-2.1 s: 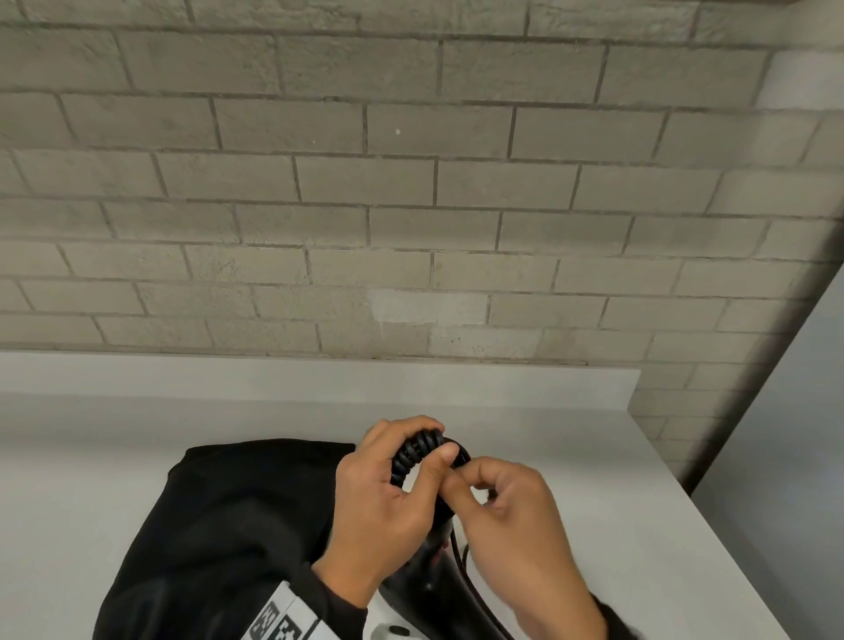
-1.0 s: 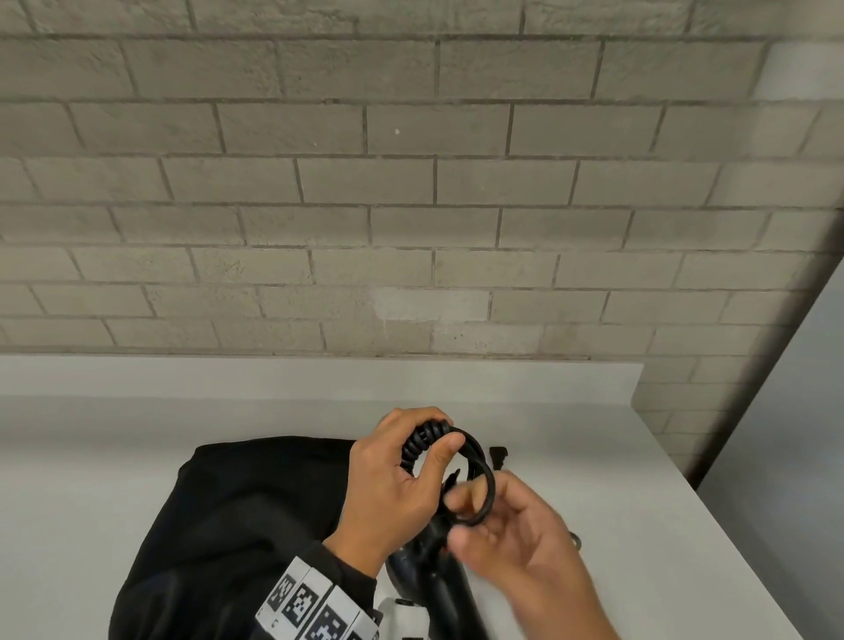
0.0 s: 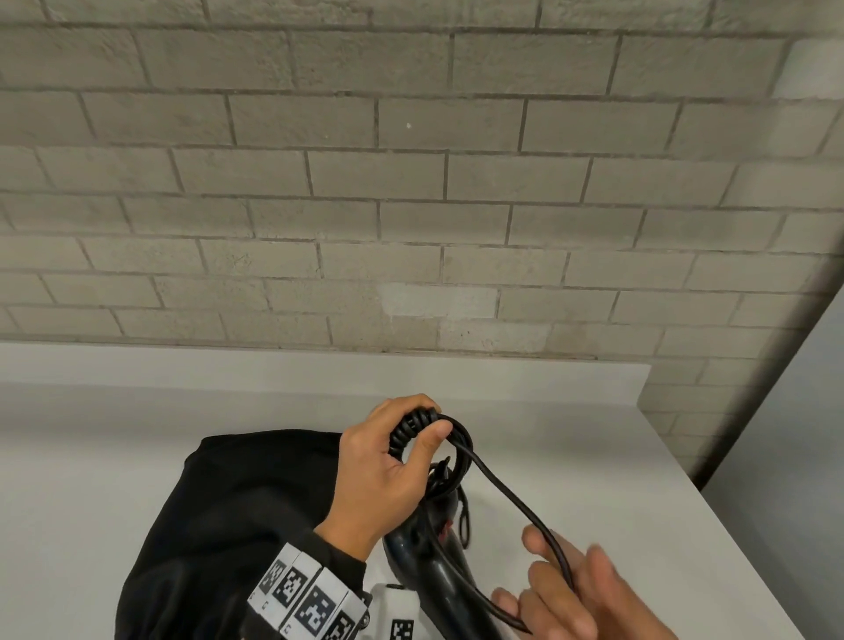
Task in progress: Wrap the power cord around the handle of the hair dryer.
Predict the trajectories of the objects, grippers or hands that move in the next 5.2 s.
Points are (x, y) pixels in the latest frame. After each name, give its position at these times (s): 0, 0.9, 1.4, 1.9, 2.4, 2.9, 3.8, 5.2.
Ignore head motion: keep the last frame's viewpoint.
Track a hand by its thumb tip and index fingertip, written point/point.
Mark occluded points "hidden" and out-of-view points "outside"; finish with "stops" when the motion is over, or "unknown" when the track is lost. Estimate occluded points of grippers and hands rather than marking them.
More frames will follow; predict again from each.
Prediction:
black hair dryer: (430, 561) (428, 564) (417, 565) (426, 559) (424, 565) (427, 565) (427, 587) (427, 571)
black power cord: (454, 443) (451, 444) (457, 450) (433, 438) (437, 443) (445, 444) (448, 461) (437, 444)
left hand: (441, 425)/(440, 411) (443, 420)/(442, 406) (450, 428)/(448, 422) (416, 411)/(415, 402) (423, 419)/(423, 413) (437, 422)/(435, 415) (445, 451)/(445, 428) (444, 429)/(442, 436)
right hand: (589, 516)/(539, 488) outside (425, 523)/(423, 523) unknown

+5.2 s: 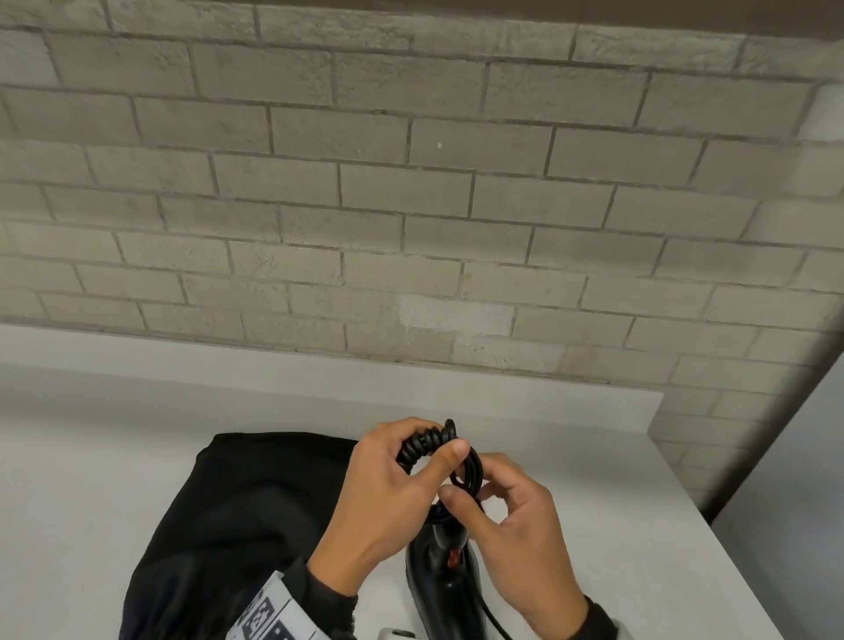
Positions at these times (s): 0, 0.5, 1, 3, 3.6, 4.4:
black power cord: (456, 455) (458, 443) (469, 449) (447, 457) (463, 465) (461, 474)
left hand: (465, 441)/(462, 448) (473, 439)/(471, 449) (480, 452)/(472, 449) (434, 429)/(435, 419) (466, 438)/(458, 427) (456, 454)/(453, 437)
right hand: (442, 491)/(445, 471) (444, 477)/(434, 461) (458, 476)/(440, 506) outside/(626, 562) (453, 539)/(446, 520) (623, 634)/outside

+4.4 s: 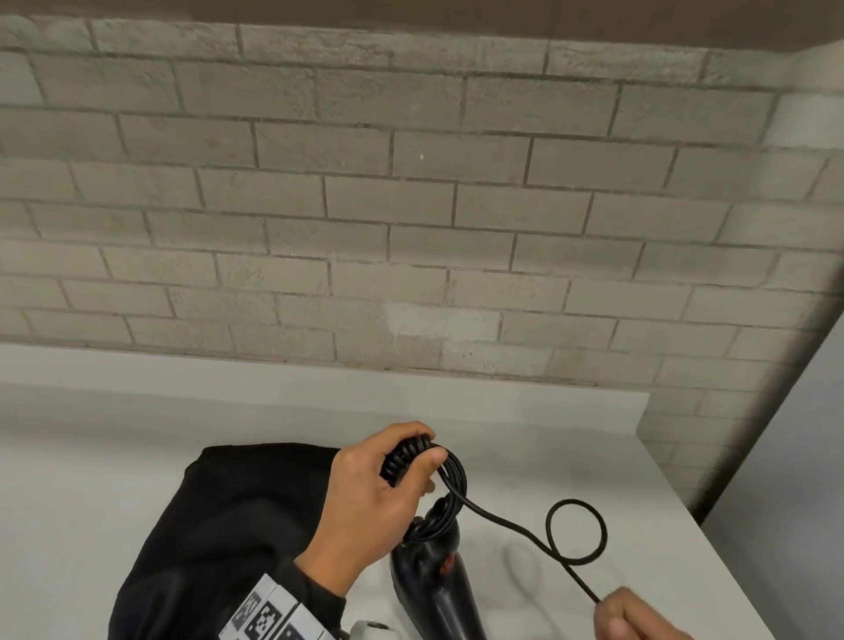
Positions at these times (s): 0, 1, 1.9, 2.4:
left hand: (439, 458)/(436, 441) (468, 488)/(452, 456) (437, 458)/(436, 464) (448, 455)/(445, 462)
right hand: (605, 632)/outside (462, 442)/(462, 456) (526, 489)/(504, 480) (463, 507)/(453, 527)

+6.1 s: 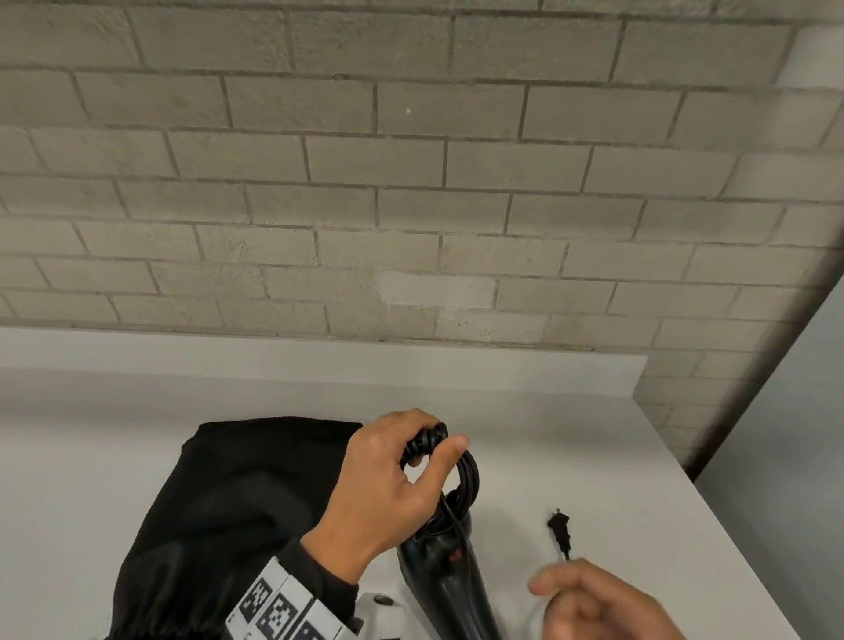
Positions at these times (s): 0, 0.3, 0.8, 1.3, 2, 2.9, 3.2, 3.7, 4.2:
black hair dryer: (442, 573) (429, 570) (441, 582) (446, 594) (452, 591) (444, 581) (434, 582) (421, 588) (438, 574)
black power cord: (456, 470) (458, 473) (459, 480) (463, 488) (463, 488) (453, 466) (452, 461) (434, 444) (452, 477)
left hand: (461, 435)/(444, 452) (470, 441)/(456, 446) (463, 442)/(467, 449) (475, 483)/(467, 470) (466, 467)/(457, 422) (454, 437)/(452, 431) (460, 435)/(458, 436) (467, 440)/(460, 446) (471, 440)/(469, 422)
right hand: outside/(503, 598) (441, 552)/(453, 540) (481, 506)/(467, 515) (488, 427)/(482, 457) (475, 462)/(457, 465) (440, 502)/(467, 473) (450, 493)/(439, 467) (437, 484)/(425, 429) (458, 477)/(462, 515)

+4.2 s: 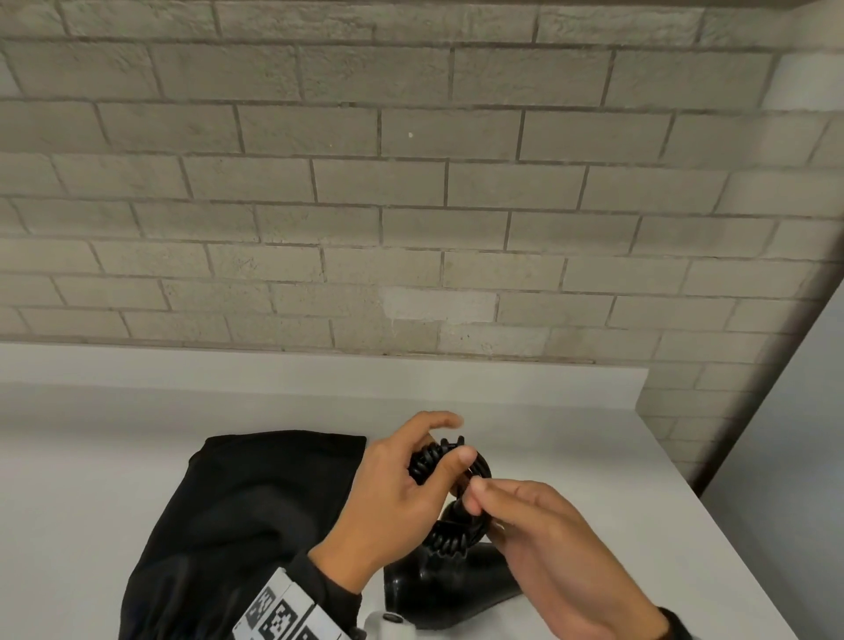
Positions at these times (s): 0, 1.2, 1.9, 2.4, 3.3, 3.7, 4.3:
black hair dryer: (442, 581) (434, 570) (433, 568) (407, 565) (426, 592) (410, 590) (432, 601)
black power cord: (455, 486) (420, 460) (435, 466) (439, 466) (443, 489) (447, 494) (458, 506)
left hand: (472, 449)/(471, 432) (429, 419)/(421, 426) (443, 429)/(432, 422) (446, 433)/(434, 429) (441, 484)/(446, 459) (429, 472)/(447, 456) (477, 485)/(455, 482)
right hand: (460, 484)/(465, 523) (577, 569)/(526, 564) (521, 553)/(556, 524) (428, 602)/(434, 601) (581, 492)/(543, 447) (432, 589)/(447, 581) (493, 441)/(477, 469)

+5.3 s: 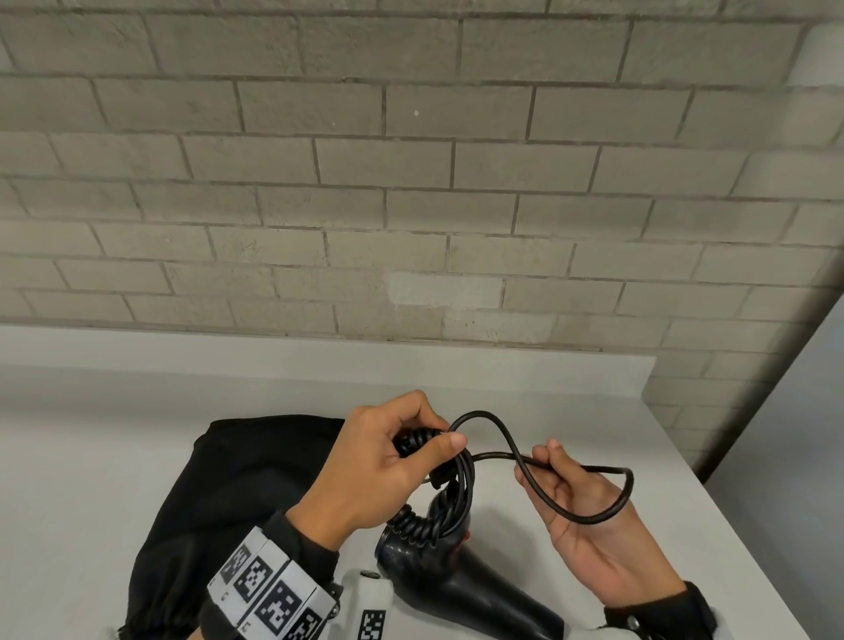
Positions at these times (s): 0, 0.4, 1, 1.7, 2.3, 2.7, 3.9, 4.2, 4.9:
black hair dryer: (443, 578) (445, 574) (448, 564) (422, 571) (428, 571) hidden (453, 585) (449, 589) (459, 599)
black power cord: (456, 478) (460, 479) (451, 469) (455, 483) (464, 484) hidden (465, 501) (457, 507) (466, 519)
left hand: (462, 436)/(444, 444) (471, 433)/(447, 440) (470, 427)/(442, 430) (477, 433)/(446, 442) (484, 435)/(456, 441) unknown
right hand: (549, 442)/(540, 453) (535, 458)/(511, 453) (561, 486)/(569, 485) (431, 506)/(443, 472) (441, 528)/(461, 490) unknown

